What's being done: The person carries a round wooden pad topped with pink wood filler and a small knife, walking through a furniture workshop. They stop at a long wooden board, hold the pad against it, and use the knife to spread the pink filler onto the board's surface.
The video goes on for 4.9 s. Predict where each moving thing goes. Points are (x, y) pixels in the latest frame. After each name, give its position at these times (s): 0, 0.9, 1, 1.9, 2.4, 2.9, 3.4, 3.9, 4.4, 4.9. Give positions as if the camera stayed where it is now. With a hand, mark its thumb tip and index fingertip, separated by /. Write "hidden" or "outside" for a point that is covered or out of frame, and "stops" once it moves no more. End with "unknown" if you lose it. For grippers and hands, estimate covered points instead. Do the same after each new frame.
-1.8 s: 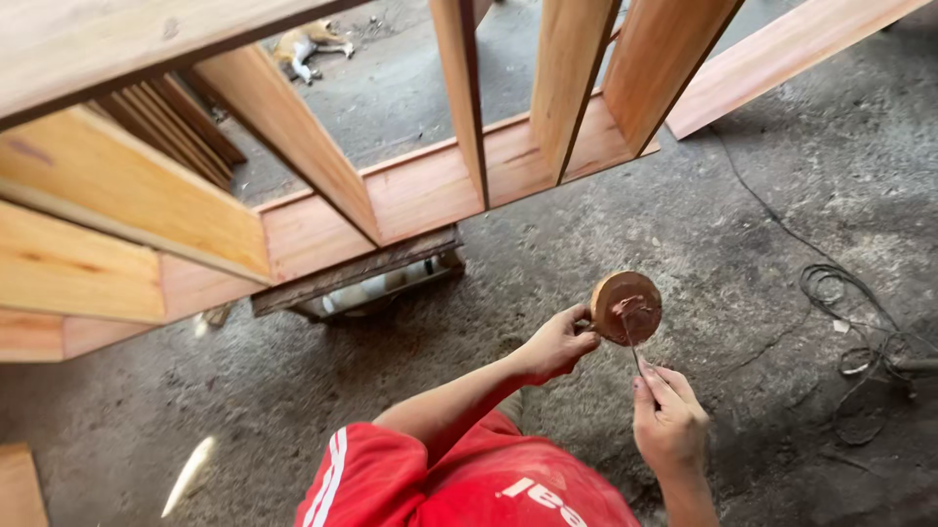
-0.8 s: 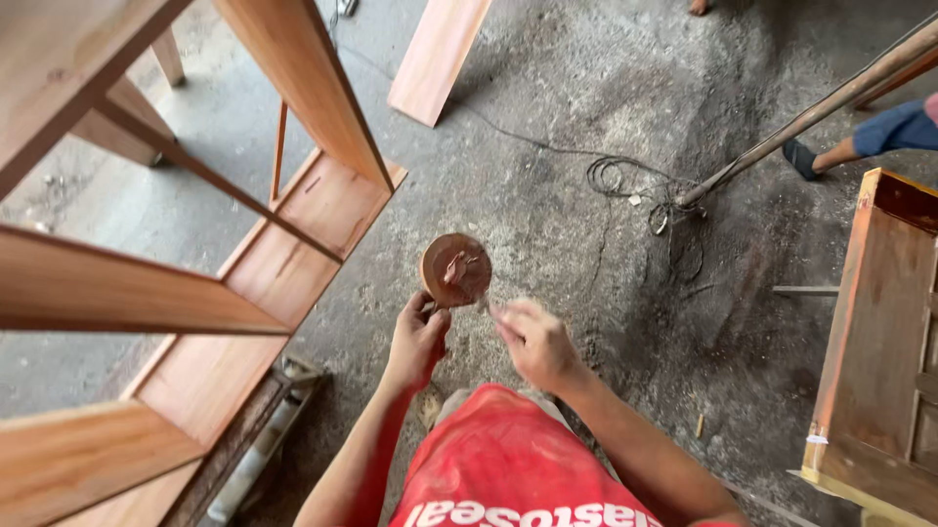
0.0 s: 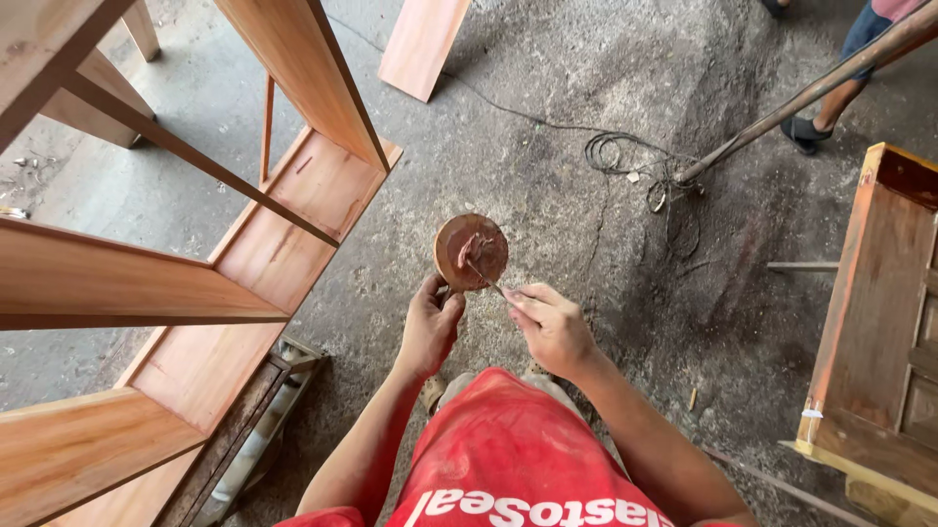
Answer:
round wooden pad with pink filler: (471, 252) (460, 257) (451, 256) (455, 246) (447, 233) (448, 232) (446, 236) (448, 234) (452, 241) (452, 246)
small metal knife: (492, 285) (500, 269) (481, 292) (502, 266) (482, 245) (489, 251) (493, 254) (493, 256) (499, 264) (515, 263)
left hand: (461, 295)/(465, 282) (443, 306)/(447, 289) (439, 305)/(442, 289) (440, 295)/(444, 276) (430, 281)/(437, 265) (432, 280)/(437, 264) (434, 285)/(439, 268) (436, 282)/(442, 263) (440, 292)/(446, 272) (440, 293)/(444, 279)
right hand: (517, 296)/(511, 285) (511, 303)/(504, 289) (507, 305)/(500, 295) (504, 287)/(500, 285) (498, 279)/(492, 269) (506, 277)/(498, 270) (507, 283)/(503, 274) (509, 280)/(505, 270) (514, 289)/(511, 286) (518, 286)/(512, 270)

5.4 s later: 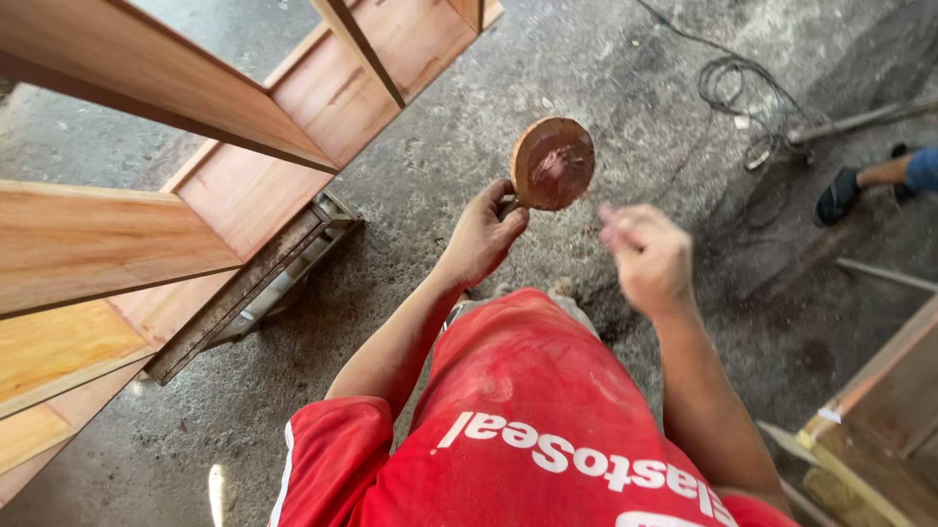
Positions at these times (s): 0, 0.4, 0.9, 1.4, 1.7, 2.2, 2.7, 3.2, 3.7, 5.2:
round wooden pad with pink filler: (553, 164) (563, 169) (559, 176) (582, 167) (585, 164) (572, 157) (588, 159) (597, 163) (606, 164) (620, 169)
small metal knife: (601, 209) (593, 219) (596, 213) (621, 209) (627, 206) (606, 225) (608, 213) (614, 213) (637, 202) (628, 217)
left hand: (527, 211)/(530, 196) (530, 217)/(535, 206) (528, 219)/(530, 204) (545, 213)/(553, 195) (548, 210)/(555, 191) (542, 204)/(549, 188) (554, 204)/(563, 186) (559, 207)/(566, 192) (566, 207)/(574, 193) (584, 210)/(592, 195)
right hand: (600, 228)/(598, 213) (608, 235)/(605, 222) (596, 237)/(593, 229) (614, 238)/(608, 228) (620, 238)/(618, 229) (604, 241)/(596, 234) (619, 243)/(619, 229) (623, 238)/(618, 230) (632, 236)/(629, 230) (647, 244)/(648, 226)

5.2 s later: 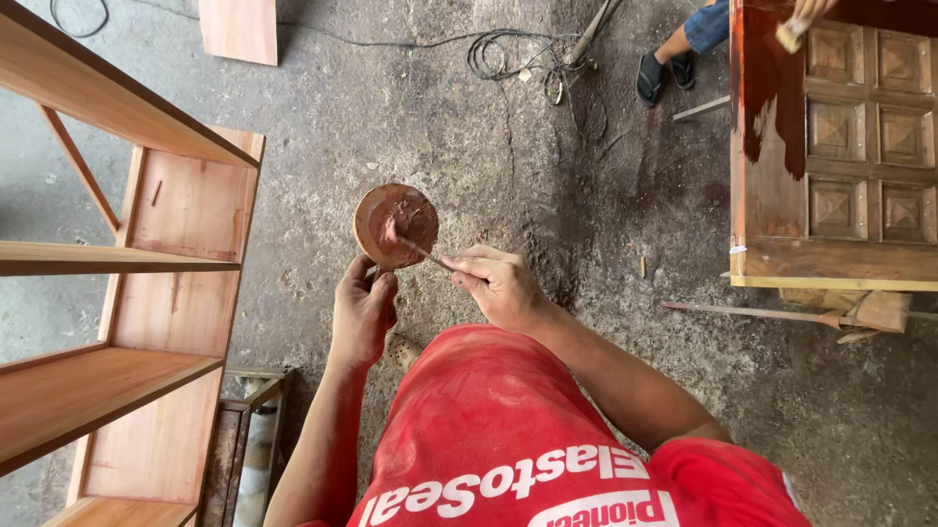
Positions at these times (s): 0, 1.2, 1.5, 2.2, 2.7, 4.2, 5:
small metal knife: (429, 256) (445, 259) (450, 254) (437, 253) (436, 232) (449, 247) (445, 260)
right hand: (458, 265)/(449, 251) (452, 270)/(445, 264) (452, 265)/(445, 262) (451, 265)/(447, 257) (457, 264)/(452, 252) (478, 259)/(465, 241) (467, 270)/(460, 255)

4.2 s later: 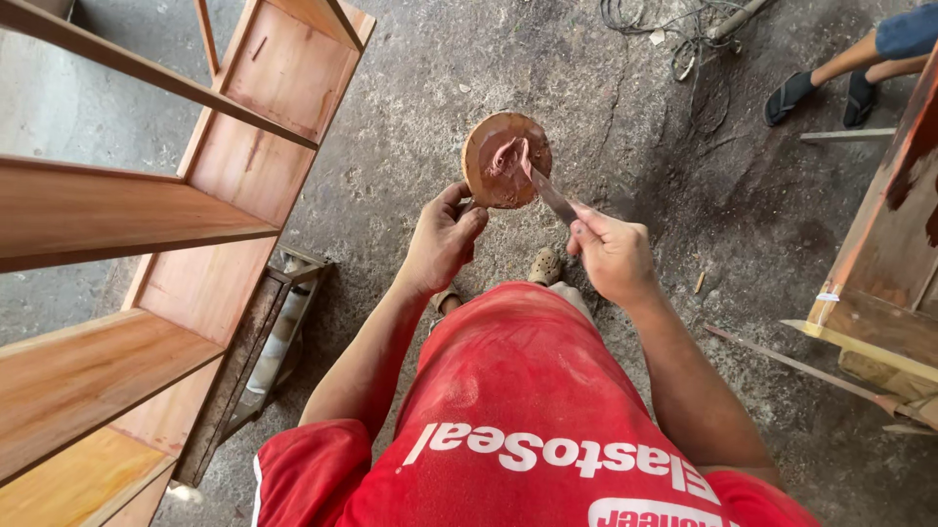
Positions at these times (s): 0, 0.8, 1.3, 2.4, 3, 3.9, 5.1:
round wooden pad with pink filler: (507, 160) (521, 163) (527, 170) (527, 174) (530, 175) (514, 181) (500, 170)
small metal knife: (551, 196) (542, 207) (569, 194) (561, 195) (578, 188) (565, 201) (551, 195)
left hand: (484, 212)/(493, 189) (494, 213)/(505, 191) (499, 220)/(509, 198) (501, 223)/(510, 198) (500, 223)/(511, 202) (487, 225)/(497, 205) (470, 221)/(483, 196)
right hand: (577, 218)/(570, 194) (563, 226)/(559, 208) (587, 221)/(578, 205) (575, 223)/(566, 224) (591, 218)/(584, 224) (581, 231)/(581, 198) (573, 231)/(569, 198)

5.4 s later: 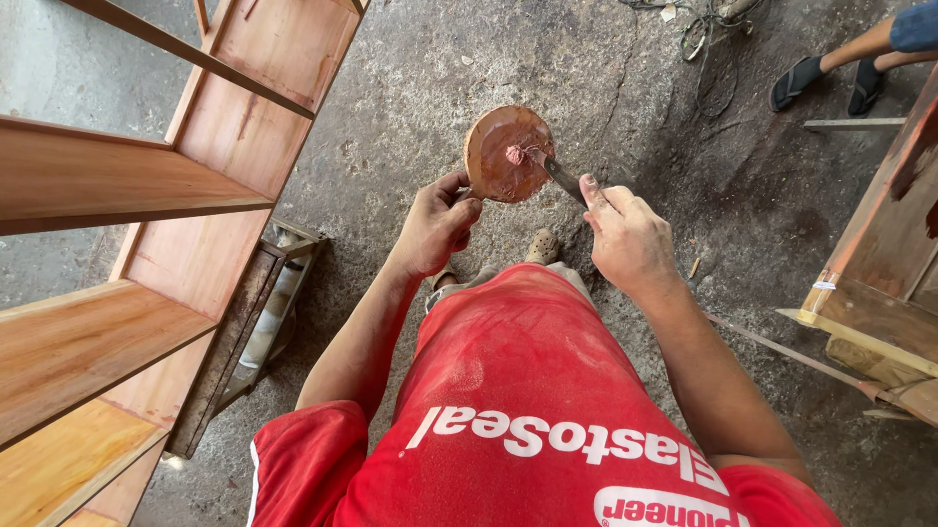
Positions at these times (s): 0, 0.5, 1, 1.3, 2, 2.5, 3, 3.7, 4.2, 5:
round wooden pad with pink filler: (510, 154) (501, 145) (493, 144) (501, 144) (515, 149) (508, 143) (495, 153) (508, 138) (514, 149) (511, 151)
small metal knife: (563, 177) (560, 176) (544, 179) (544, 178) (556, 177) (537, 192) (540, 213) (557, 179) (552, 208) (526, 202)
right hand: (584, 214)/(580, 175) (585, 216)/(573, 192) (573, 211)/(566, 197) (569, 204)/(560, 202) (574, 208)/(565, 196) (570, 222)/(560, 199) (553, 236)/(540, 211) (556, 212)/(546, 200) (563, 229)/(560, 215) (548, 221)/(546, 215)

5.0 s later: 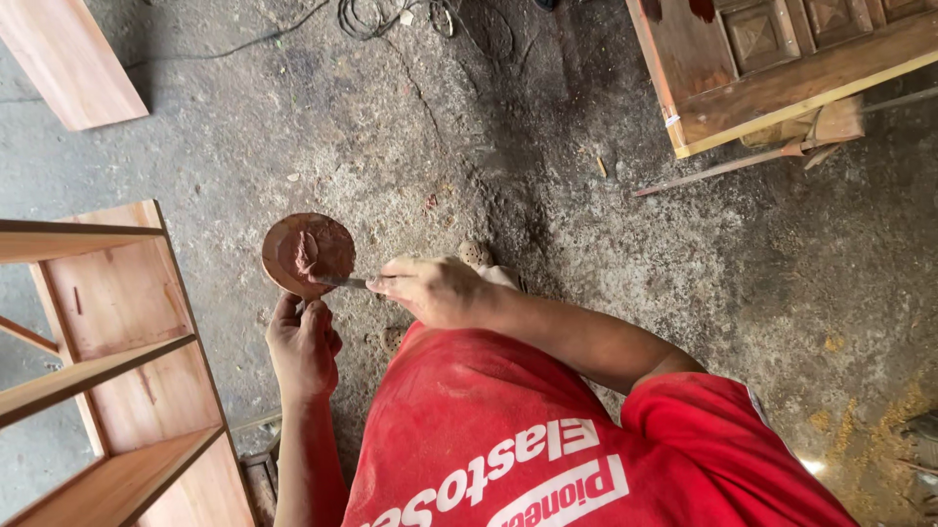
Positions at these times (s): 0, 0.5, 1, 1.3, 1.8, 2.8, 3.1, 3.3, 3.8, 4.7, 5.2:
round wooden pad with pink filler: (308, 255) (306, 250) (301, 247) (293, 248) (301, 238) (293, 237) (296, 240) (281, 249) (249, 192) outside outside
small metal knife: (349, 283) (349, 270) (342, 251) (338, 255) (352, 245) (335, 267) (329, 259) (312, 266) (302, 171) outside outside
left hand: (318, 302)/(317, 284) (316, 300)/(315, 283) (313, 298)/(311, 283) (305, 303)/(303, 284) (312, 293)/(313, 274) (306, 292)/(311, 274) (308, 294)/(310, 271) (294, 304)/(296, 279) (262, 245)/(266, 229) outside outside
right hand: (378, 282)/(376, 277) (370, 277)/(361, 272) (372, 278)/(365, 267) (368, 278)/(362, 268) (374, 266)/(359, 251) (365, 268)/(354, 259) (359, 254)/(348, 248) (351, 272)/(336, 259) (321, 192)/(317, 190) outside outside

